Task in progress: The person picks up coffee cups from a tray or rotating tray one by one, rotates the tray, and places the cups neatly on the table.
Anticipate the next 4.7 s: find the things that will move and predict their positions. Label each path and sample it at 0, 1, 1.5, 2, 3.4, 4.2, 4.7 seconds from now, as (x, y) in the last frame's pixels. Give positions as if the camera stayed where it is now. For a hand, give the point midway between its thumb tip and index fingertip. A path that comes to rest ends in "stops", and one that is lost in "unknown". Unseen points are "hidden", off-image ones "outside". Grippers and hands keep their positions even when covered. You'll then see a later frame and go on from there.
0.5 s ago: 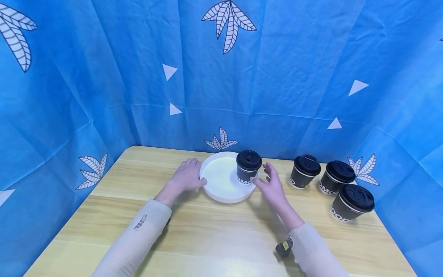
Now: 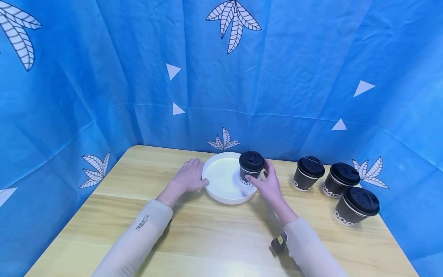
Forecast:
black lidded paper coffee cup: (251, 167) (251, 167) (252, 167) (253, 165) (264, 166) (272, 171) (279, 174)
right hand: (254, 167) (250, 169) (250, 169) (251, 167) (261, 168) (270, 172) (276, 175)

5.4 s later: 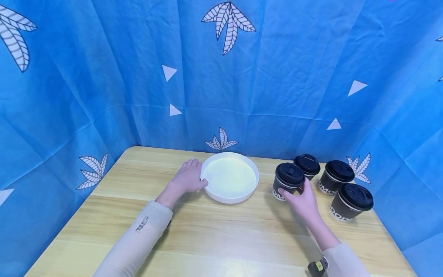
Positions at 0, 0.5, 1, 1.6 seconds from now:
black lidded paper coffee cup: (288, 182) (298, 187) (307, 192) hidden
right hand: (286, 182) (296, 189) (306, 194) unknown

